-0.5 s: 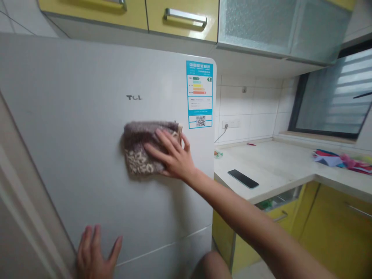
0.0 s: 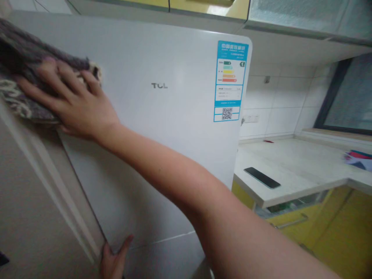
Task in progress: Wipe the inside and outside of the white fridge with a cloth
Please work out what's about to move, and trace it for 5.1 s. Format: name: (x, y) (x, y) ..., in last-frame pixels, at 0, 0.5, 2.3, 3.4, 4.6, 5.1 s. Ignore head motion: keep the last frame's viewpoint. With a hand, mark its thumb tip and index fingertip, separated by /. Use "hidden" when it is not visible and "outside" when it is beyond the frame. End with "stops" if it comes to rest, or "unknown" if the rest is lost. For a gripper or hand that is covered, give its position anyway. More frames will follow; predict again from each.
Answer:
gray-brown patterned cloth: (44, 76) (138, 236) hidden hidden (277, 250) (236, 241)
white upper fridge door: (154, 143) (154, 143) outside outside (363, 146) (363, 146)
right hand: (65, 111)/(87, 86) (144, 248)/(138, 245) unknown

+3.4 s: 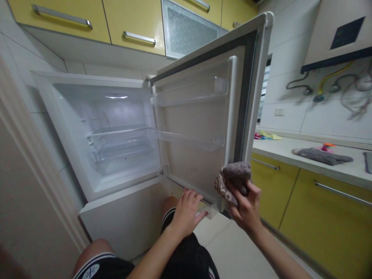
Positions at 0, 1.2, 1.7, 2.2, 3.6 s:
gray-brown patterned cloth: (232, 180) (174, 162) (159, 166) (157, 168) (181, 168)
white upper fridge door: (201, 128) (210, 118) stops
left hand: (207, 212)/(203, 199) (173, 154)/(178, 157) (152, 162)/(159, 162) (147, 164)/(159, 167) (166, 164)/(174, 163)
right hand: (232, 195)/(229, 178) (185, 161)/(180, 156) (167, 174)/(162, 155) (169, 148)/(169, 152) (193, 171)/(188, 167)

